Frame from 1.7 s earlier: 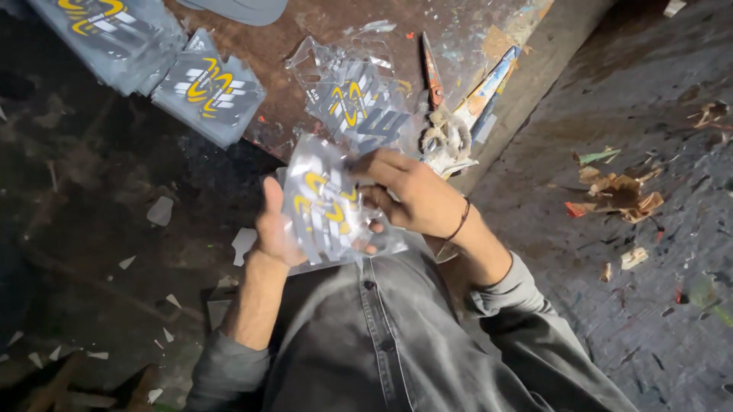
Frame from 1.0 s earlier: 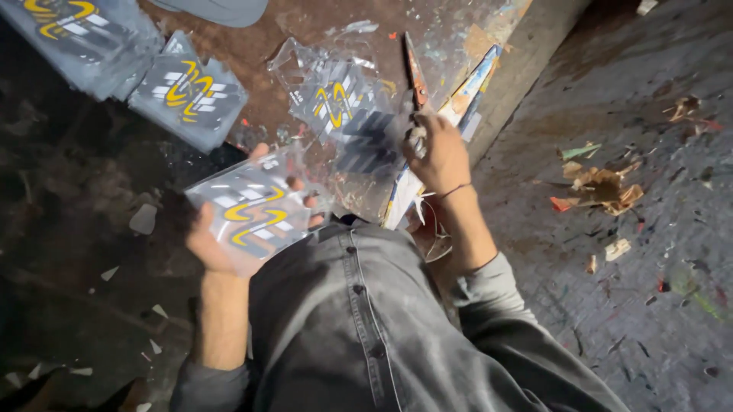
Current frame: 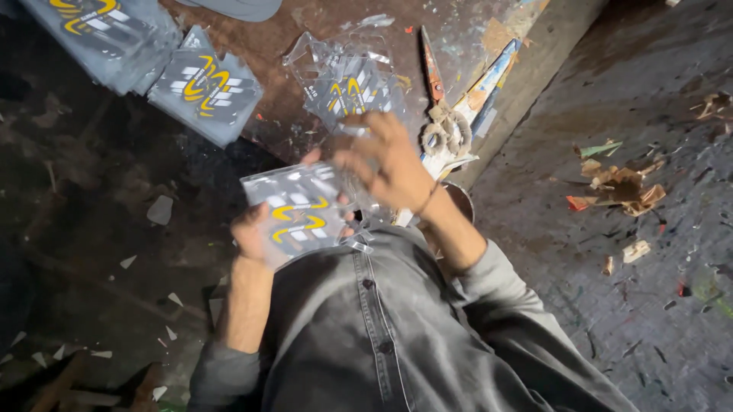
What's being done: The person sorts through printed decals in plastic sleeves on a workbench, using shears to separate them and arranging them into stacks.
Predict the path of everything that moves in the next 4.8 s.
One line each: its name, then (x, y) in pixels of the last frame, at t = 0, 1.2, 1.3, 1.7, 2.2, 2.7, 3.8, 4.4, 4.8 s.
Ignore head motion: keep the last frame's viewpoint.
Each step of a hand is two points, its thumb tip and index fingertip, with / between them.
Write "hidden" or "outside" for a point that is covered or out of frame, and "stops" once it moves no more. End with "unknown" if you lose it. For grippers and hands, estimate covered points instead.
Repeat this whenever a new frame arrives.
stack of yellow and white printed decals: (298, 214) (284, 206) (287, 205) (287, 212) (259, 208) (270, 202) (257, 206) (294, 183) (325, 205)
single printed plastic decal sheet: (347, 98) (337, 143) (303, 187) (287, 212) hidden hidden hidden hidden hidden
single printed plastic decal sheet: hidden (357, 118) (357, 118) (357, 118) (352, 123) (405, 127) (255, 207) hidden hidden
left hand: (255, 206)/(320, 153) (242, 190)/(279, 137) (257, 191)/(302, 139) (253, 202)/(291, 135) (191, 189)/(251, 138) (216, 194)/(265, 136) (230, 215)/(250, 140) (298, 206)/(276, 126) (317, 231)/(339, 132)
right hand: (346, 161)/(339, 144) (369, 181)/(367, 171) (342, 205)/(339, 199) (346, 197)/(356, 195) (357, 163)/(368, 130) (431, 133)/(429, 130) (346, 190)/(352, 127) (365, 208)/(354, 193) (355, 193)/(346, 154)

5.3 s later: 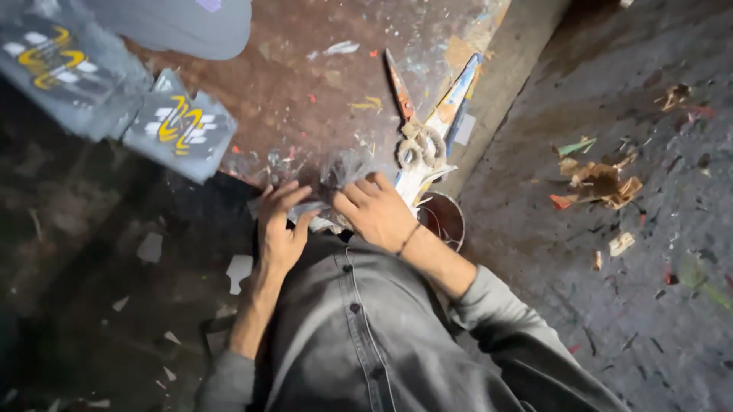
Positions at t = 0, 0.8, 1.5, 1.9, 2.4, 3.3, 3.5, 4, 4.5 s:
stack of yellow and white printed decals: (315, 200) (298, 190) (311, 198) (298, 219) (298, 230) (312, 241) (322, 243) (332, 253) (261, 218)
orange shears with cloth-wrapped handles: (409, 117) (452, 136) (379, 221) (373, 224) (369, 234) (362, 245) (356, 244) (349, 247) (431, 202)
left hand: (315, 208)/(305, 189) (273, 189)/(268, 175) (289, 195)/(286, 182) (285, 209)/(285, 200) (288, 216)/(283, 204) (300, 222)/(281, 221) (310, 225)/(297, 222) (316, 241)/(318, 227) (243, 210)/(228, 210)
right hand: (346, 207)/(342, 193) (449, 151)/(442, 152) (402, 240)/(381, 253) (388, 291)/(357, 220) (355, 246)/(382, 231) (378, 245)/(367, 225) (372, 235)/(374, 212) (371, 248)/(386, 203) (414, 216)/(430, 212)

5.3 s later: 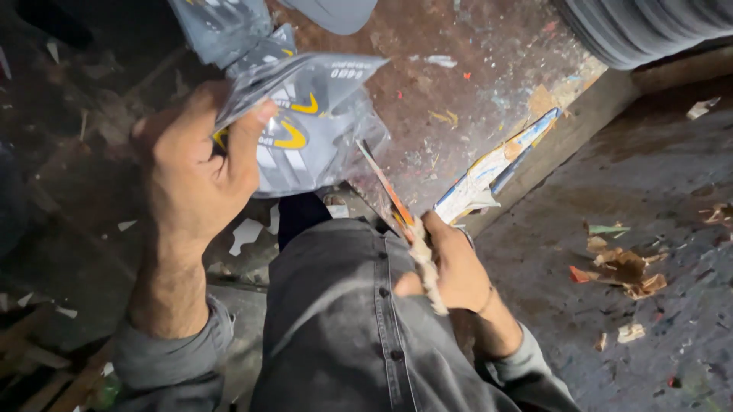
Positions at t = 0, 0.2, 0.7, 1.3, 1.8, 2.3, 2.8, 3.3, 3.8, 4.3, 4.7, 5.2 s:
stack of yellow and white printed decals: (295, 124) (299, 120) (348, 159) (349, 188) (353, 188) (363, 184) (334, 153) (328, 61) (342, 81) (217, 152) (198, 205) (275, 84)
orange shears with cloth-wrapped handles: (403, 215) (420, 242) (397, 239) (407, 223) (397, 226) (396, 219) (445, 197) (382, 181) (408, 166) (411, 153) (401, 122) (400, 168)
left hand: (264, 108)/(259, 107) (266, 102)/(261, 100) (320, 137)/(323, 122) (339, 175)/(339, 165) (331, 172)/(333, 165) (317, 178)/(337, 153) (306, 156)/(303, 159) (307, 48)/(301, 56) (326, 70)/(319, 71) (206, 151)/(200, 145) (191, 209)/(190, 206) (260, 82)/(265, 97)
right hand: (398, 289)/(420, 240) (452, 323)/(409, 267) (435, 307)/(385, 275) (379, 258)/(401, 218) (393, 236)/(408, 230) (390, 240)/(405, 235) (402, 230)/(417, 229) (432, 237)/(357, 245) (373, 215)/(394, 220) (422, 185)/(425, 177) (398, 156)/(424, 149) (396, 201)/(416, 193)

